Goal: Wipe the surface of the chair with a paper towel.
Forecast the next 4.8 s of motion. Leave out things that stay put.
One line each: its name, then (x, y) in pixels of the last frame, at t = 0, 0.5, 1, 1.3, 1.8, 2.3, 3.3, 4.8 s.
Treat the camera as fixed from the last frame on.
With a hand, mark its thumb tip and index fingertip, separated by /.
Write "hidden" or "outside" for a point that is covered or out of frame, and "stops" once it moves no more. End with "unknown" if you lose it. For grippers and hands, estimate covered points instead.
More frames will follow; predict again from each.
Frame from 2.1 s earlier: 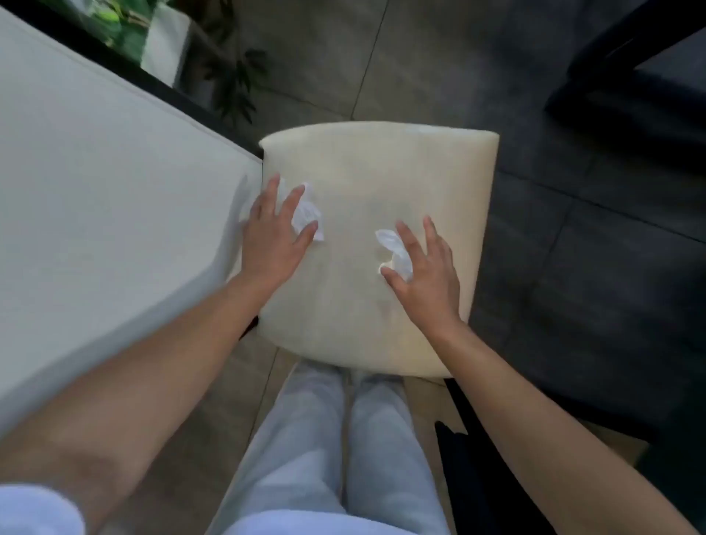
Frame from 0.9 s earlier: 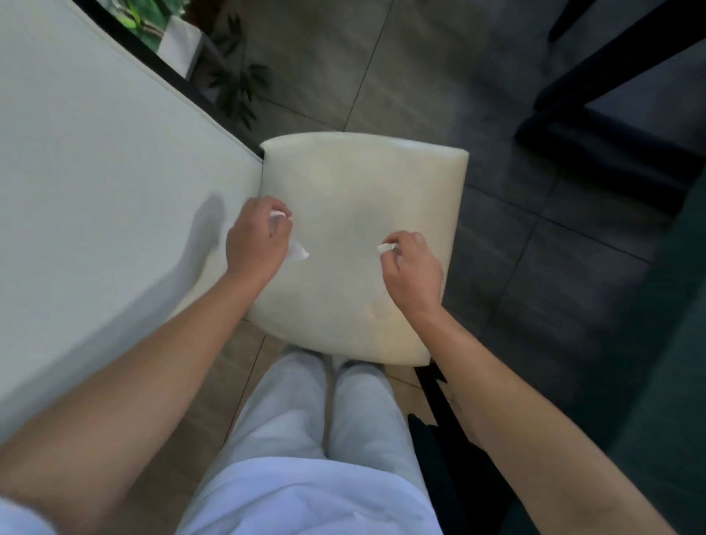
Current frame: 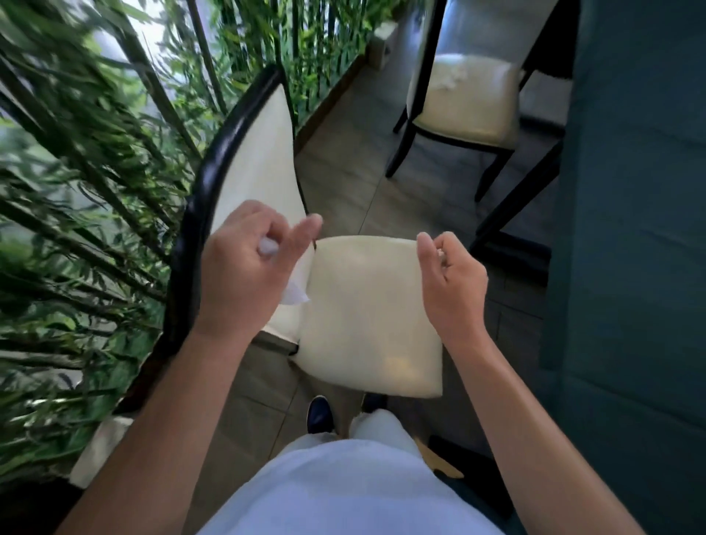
white paper towel: (282, 276) (221, 366) (64, 254) (20, 167) (175, 61) (331, 41) (444, 43) outside
white paper towel: (440, 257) (446, 291) (356, 252) (248, 255) (360, 184) (413, 172) (406, 187) (501, 26)
left hand: (310, 216)/(292, 248) (220, 261)/(256, 257) (102, 186)/(98, 134) (89, 150)/(99, 72) (225, 59)/outside (367, 48)/(393, 12) (459, 61)/(502, 39) outside
right hand: (426, 234)/(430, 268) (408, 269)/(396, 270) (326, 214)/(332, 164) (195, 219)/(264, 150) (326, 138)/(400, 97) (406, 126)/(469, 117) (430, 131)/(502, 162) (516, 2)/(553, 16)

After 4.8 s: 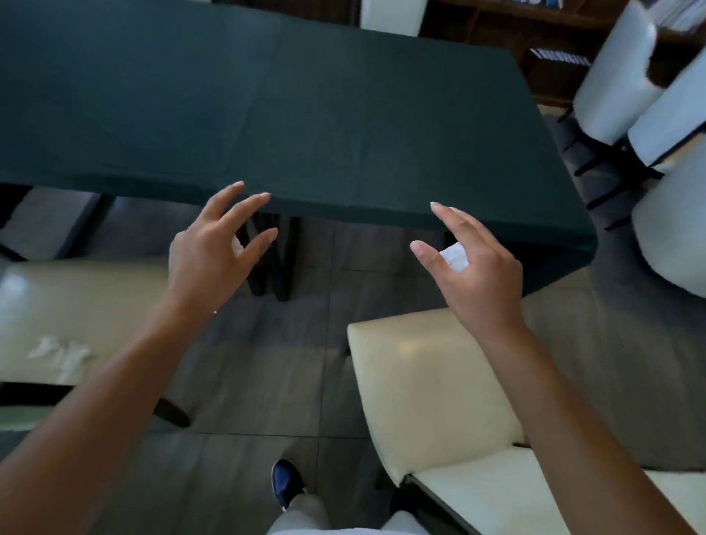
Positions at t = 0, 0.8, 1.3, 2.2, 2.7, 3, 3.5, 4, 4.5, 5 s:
white paper towel: (453, 257) (259, 158) (135, 137) outside outside (6, 312) hidden hidden hidden hidden
crumpled white paper towel: (71, 362) (71, 362) (71, 362) (71, 362) (71, 362) (71, 362) (71, 362) (74, 357) (73, 352) (33, 349)
twisted white paper towel: (46, 347) (46, 347) (46, 347) (46, 347) (46, 347) (46, 347) (46, 347) (47, 360) (37, 330) outside
left hand: (271, 229)/(263, 197) (51, 194)/(29, 174) outside outside outside (29, 345)/(8, 368) (60, 348)/(41, 377) (79, 353)/(64, 369) (78, 359)/(71, 365) (43, 351)/(29, 356)
right hand: (420, 241)/(437, 204) (224, 150)/(226, 122) (98, 138)/(89, 113) outside outside outside (50, 341)/(25, 348) (49, 345)/(47, 347) (37, 322)/(34, 335) outside

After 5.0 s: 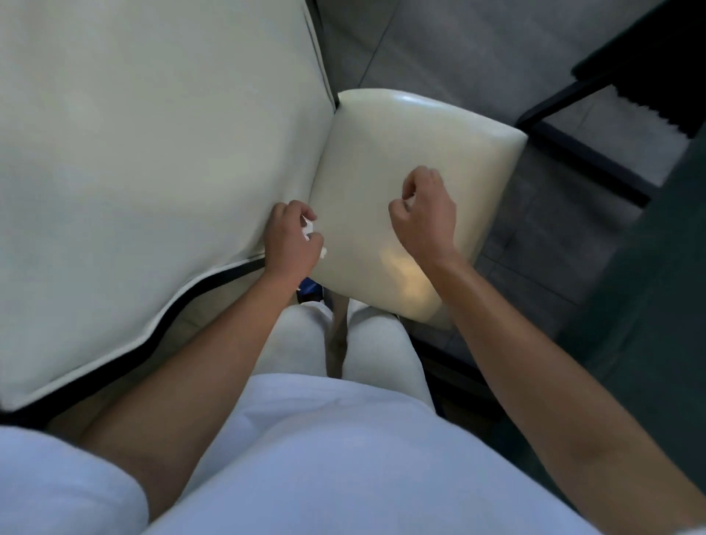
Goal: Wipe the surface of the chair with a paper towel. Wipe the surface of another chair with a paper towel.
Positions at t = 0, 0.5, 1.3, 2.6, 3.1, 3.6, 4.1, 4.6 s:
crumpled white paper towel: (312, 235) (273, 326) hidden hidden hidden hidden hidden hidden
twisted white paper towel: (409, 202) (418, 243) hidden hidden hidden hidden hidden hidden
left hand: (311, 238)/(311, 222) (264, 300)/(286, 311) unknown
right hand: (400, 205)/(405, 199) (419, 273)/(398, 252) unknown

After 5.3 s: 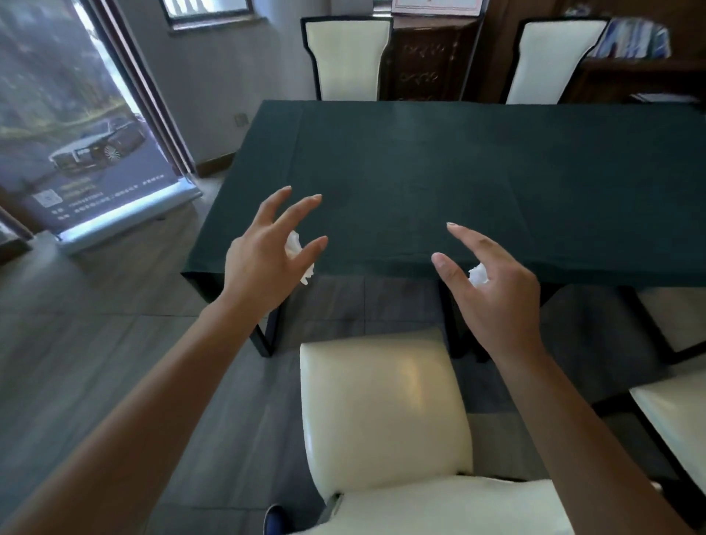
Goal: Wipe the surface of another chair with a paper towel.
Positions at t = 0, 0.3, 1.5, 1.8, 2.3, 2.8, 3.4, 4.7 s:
crumpled white paper towel: (298, 255) (243, 249) (176, 196) (111, 165) (87, 124) (54, 105) (65, 65) outside
twisted white paper towel: (478, 275) (394, 292) (268, 223) (201, 177) (195, 126) (160, 101) (127, 73) (230, 3)
left hand: (323, 236)/(316, 194) (266, 233)/(263, 193) (193, 183)/(193, 152) (126, 150)/(123, 120) (104, 107)/(95, 79) (70, 90)/(63, 68) (78, 61)/(77, 41) outside
right hand: (442, 256)/(452, 227) (358, 271)/(377, 242) (241, 208)/(267, 186) (174, 164)/(197, 144) (167, 113)/(182, 93) (137, 89)/(153, 72) (111, 61)/(131, 48) outside

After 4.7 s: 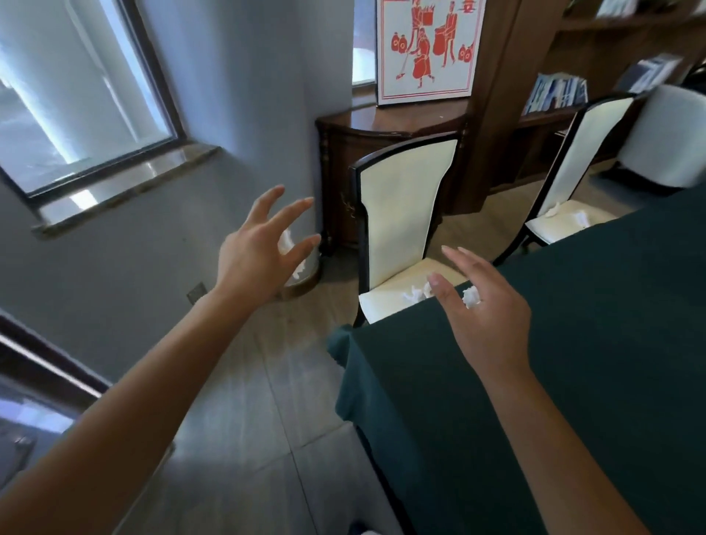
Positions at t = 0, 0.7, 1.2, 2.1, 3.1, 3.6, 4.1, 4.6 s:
crumpled white paper towel: (290, 250) (308, 150) (353, 154) (414, 162) hidden hidden hidden hidden
twisted white paper towel: (471, 297) (416, 187) (424, 202) (452, 194) hidden hidden hidden hidden
crumpled white paper towel: (414, 295) (414, 295) (414, 295) (414, 295) (414, 295) (414, 295) (411, 288) (411, 279)
long twisted white paper towel: (428, 288) (428, 288) (428, 288) (428, 288) (428, 288) (428, 288) (426, 286) (434, 272)
left hand: (315, 235)/(308, 196) (327, 143)/(328, 117) (368, 154)/(378, 136) (426, 163)/(438, 150) (423, 270)/(424, 259) (421, 292)/(421, 277) (406, 282)/(417, 281) (412, 274)/(415, 277)
right hand: (435, 274)/(444, 250) (397, 168)/(413, 158) (415, 182)/(435, 176) (450, 179)/(470, 179) (449, 264)/(463, 267) (429, 287)/(443, 287) (431, 293)/(433, 290) (440, 272)/(435, 282)

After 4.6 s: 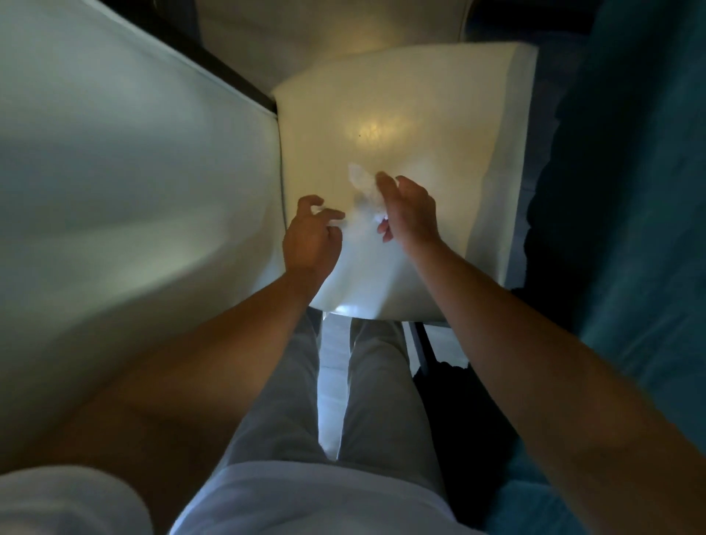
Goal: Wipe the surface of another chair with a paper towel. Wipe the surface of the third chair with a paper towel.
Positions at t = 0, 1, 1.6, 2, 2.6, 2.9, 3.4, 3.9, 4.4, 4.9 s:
crumpled white paper towel: (334, 222) outside hidden hidden hidden hidden hidden hidden hidden hidden
long twisted white paper towel: (367, 190) outside hidden hidden hidden hidden hidden hidden hidden hidden
left hand: (330, 225)/(339, 217) outside unknown
right hand: (380, 179)/(383, 194) outside unknown

